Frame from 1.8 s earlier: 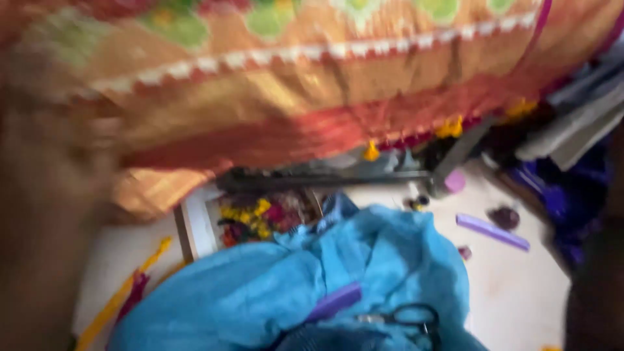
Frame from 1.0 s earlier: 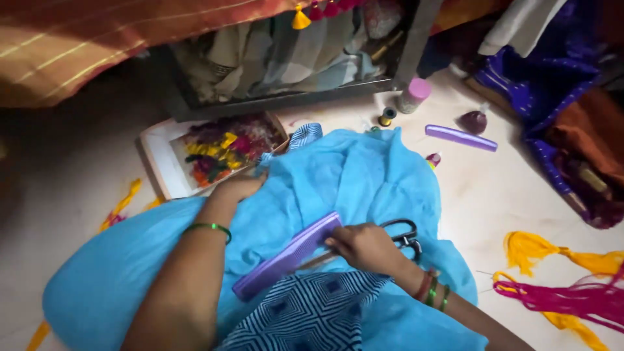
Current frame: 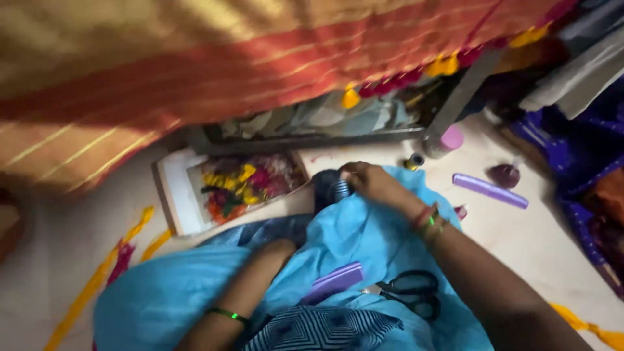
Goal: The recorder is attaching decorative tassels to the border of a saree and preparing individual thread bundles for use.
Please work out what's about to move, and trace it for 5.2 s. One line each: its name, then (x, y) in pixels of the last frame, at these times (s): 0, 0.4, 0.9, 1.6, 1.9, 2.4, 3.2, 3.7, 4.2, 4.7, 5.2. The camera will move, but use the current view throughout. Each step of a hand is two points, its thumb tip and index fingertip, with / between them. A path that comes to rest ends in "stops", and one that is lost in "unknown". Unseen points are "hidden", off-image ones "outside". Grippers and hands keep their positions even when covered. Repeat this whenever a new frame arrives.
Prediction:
white tray of thread scraps: (234, 189) (234, 189) (229, 192) (250, 184) (263, 188) (277, 180) stops
yellow thread bundle with needle: outside outside outside outside outside outside outside outside outside (571, 339) outside
orange and gold silk saree: (244, 63) (244, 63) (244, 63) (244, 63) (244, 63) (244, 63) (311, 84) (308, 69) (304, 53) (300, 35) (300, 35)
left hand: (316, 238)/(313, 240) (301, 199)/(297, 192) (267, 193)/(270, 190) (307, 188)/(311, 188) (324, 202)/(333, 198) (320, 220)/(323, 208) (317, 113)/(318, 105) (243, 176)/(246, 159) (223, 185)/(229, 174) (269, 197)/(277, 199) (413, 262)/(417, 249)
right hand: (347, 174)/(347, 169) (362, 145)/(374, 132) (346, 126)/(349, 127) (368, 129)/(368, 136) (285, 143)/(292, 149) (332, 188)/(332, 182) (335, 221)/(354, 210) (334, 197)/(349, 179) (483, 280)/(490, 281) (548, 284)/(554, 287) (420, 261)/(424, 245)

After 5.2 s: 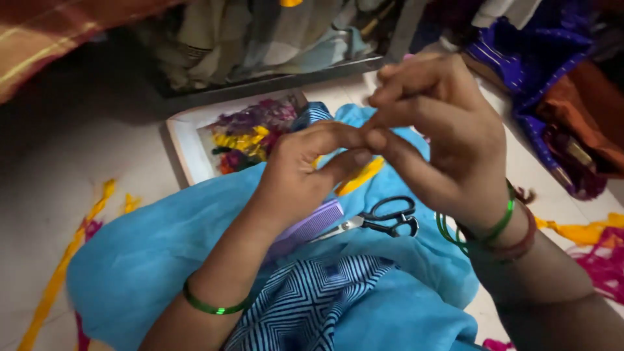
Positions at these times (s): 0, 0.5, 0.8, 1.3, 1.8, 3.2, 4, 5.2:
large purple comb: (304, 229) (304, 229) (277, 244) (335, 173) (466, 125) (394, 132) (428, 122) (284, 193)
yellow thread bundle with needle: hidden (161, 158) (137, 199) (607, 87) (431, 123) (366, 149) (339, 147) (440, 86)
left hand: (367, 159)/(370, 146) (5, 141)/(0, 132) (25, 156)/(34, 150) (399, 133)/(406, 117) (322, 142)/(326, 126) (281, 174)/(283, 178) (238, 166)/(241, 170) (311, 146)/(316, 141)
right hand: (367, 144)/(368, 125) (323, 183)/(320, 189) (314, 238)/(299, 216) (378, 202)/(364, 190) (470, 147)/(467, 142) (433, 151)/(434, 147) (436, 155)/(439, 150) (585, 67)/(567, 65)

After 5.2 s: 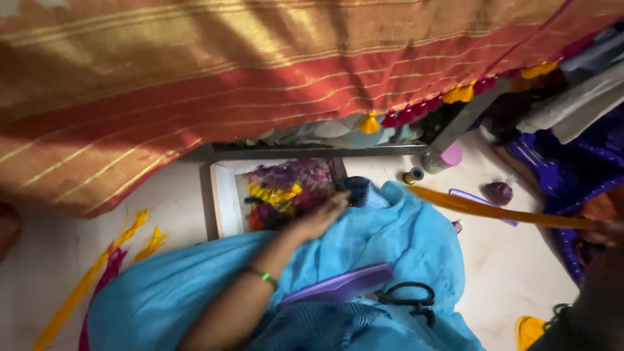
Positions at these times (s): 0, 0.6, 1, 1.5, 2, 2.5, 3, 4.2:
yellow thread bundle with needle: (497, 213) (433, 206) (384, 201) (375, 197) (357, 198) (376, 199) (365, 182) (372, 178)
orange and gold silk saree: (263, 78) (263, 78) (273, 54) (274, 62) (271, 51) (292, 58) (284, 46) (300, 37)
left hand: (343, 208)/(347, 202) (330, 150)/(318, 149) (351, 157)/(354, 155) (349, 165)/(356, 161) (352, 146)/(365, 168) (364, 147)/(379, 145) (355, 138)/(372, 163) (361, 135)/(367, 161)
right hand: outside/(623, 207) (361, 168)/(367, 166) (374, 171)/(360, 164) (371, 174)/(361, 166) (362, 156)/(358, 150) (394, 146)/(405, 141) (400, 116)/(408, 117) (394, 129)/(401, 125)

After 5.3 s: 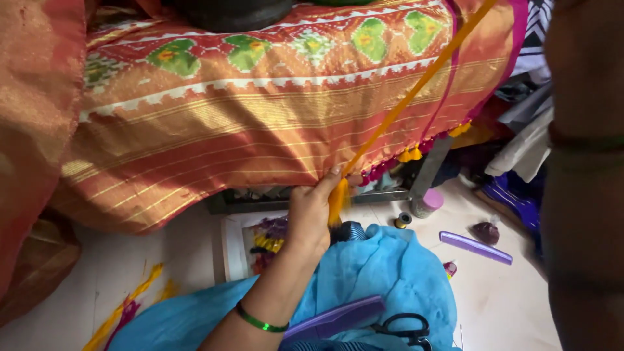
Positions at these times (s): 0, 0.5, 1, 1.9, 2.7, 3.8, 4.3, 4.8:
large purple comb: (333, 321) (333, 321) (333, 321) (333, 321) outside (392, 202) (399, 227) (335, 307)
yellow thread bundle with needle: (400, 107) (438, 132) (341, 261) (340, 234) (336, 228) (335, 230) (339, 222) (340, 234)
orange and gold silk saree: (288, 112) (283, 106) (285, 108) (268, 115) (267, 122) (288, 105) (295, 101) (301, 109)
left hand: (338, 168)/(351, 173) (333, 170)/(341, 177) (340, 188)/(351, 188) (340, 172)/(335, 167) (343, 165)/(349, 170) (338, 168)/(345, 175) (343, 174)/(352, 180) (341, 204)/(351, 208)

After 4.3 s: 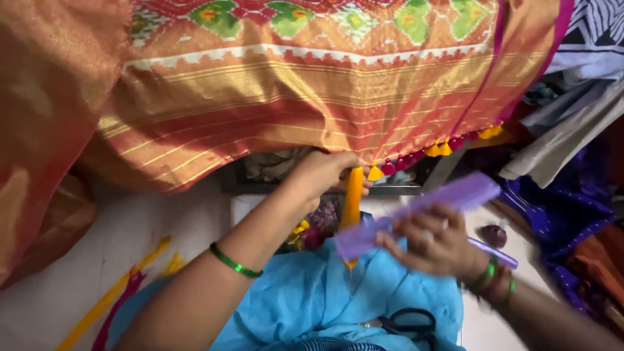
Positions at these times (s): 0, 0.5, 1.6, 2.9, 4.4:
large purple comb: (417, 215) (341, 290) stops
yellow thread bundle with needle: (352, 210) (353, 222) (351, 222) (346, 222) (354, 229)
orange and gold silk saree: (317, 83) (321, 92) (322, 97) (317, 100) (317, 90)
left hand: (359, 161)/(368, 168) (355, 191)/(365, 197) (357, 178)/(351, 171) (350, 173)/(356, 174) (355, 178)/(362, 177)
right hand: (389, 240)/(377, 235) (387, 188)/(372, 193) (366, 179)/(354, 177) outside (369, 215)/(347, 181)

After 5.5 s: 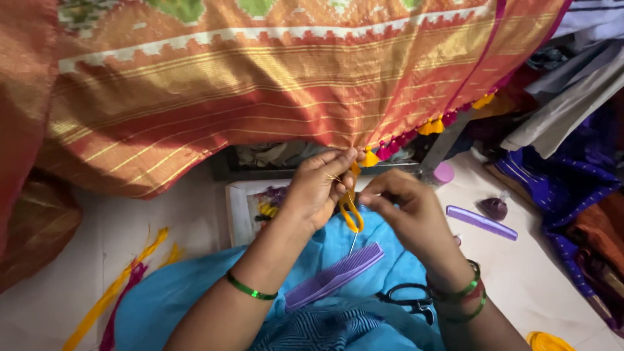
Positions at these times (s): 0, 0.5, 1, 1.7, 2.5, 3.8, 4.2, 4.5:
yellow thread bundle with needle: (351, 203) (352, 207) (354, 207) (350, 207) (346, 214) (332, 206) (326, 220) (341, 168)
orange and gold silk saree: (302, 73) (305, 79) (298, 82) (306, 74) (307, 78) (302, 73) (309, 73) (315, 72)
thin gold thread: (341, 184) (344, 201) (343, 201) (345, 198) hidden hidden hidden hidden
left hand: (348, 151)/(361, 157) (348, 158)/(360, 164) (345, 159)/(357, 165) (351, 158)/(363, 164) (350, 166)/(354, 172) (341, 168)/(346, 166) (343, 169)/(336, 167) (348, 165)/(344, 159)
right hand: (366, 202)/(366, 197) outside/(618, 207) (551, 303)/(553, 295) (349, 212)/(356, 203) (381, 191)/(374, 186) (360, 170)/(356, 161) (338, 168)/(325, 157) (342, 156)/(332, 145)

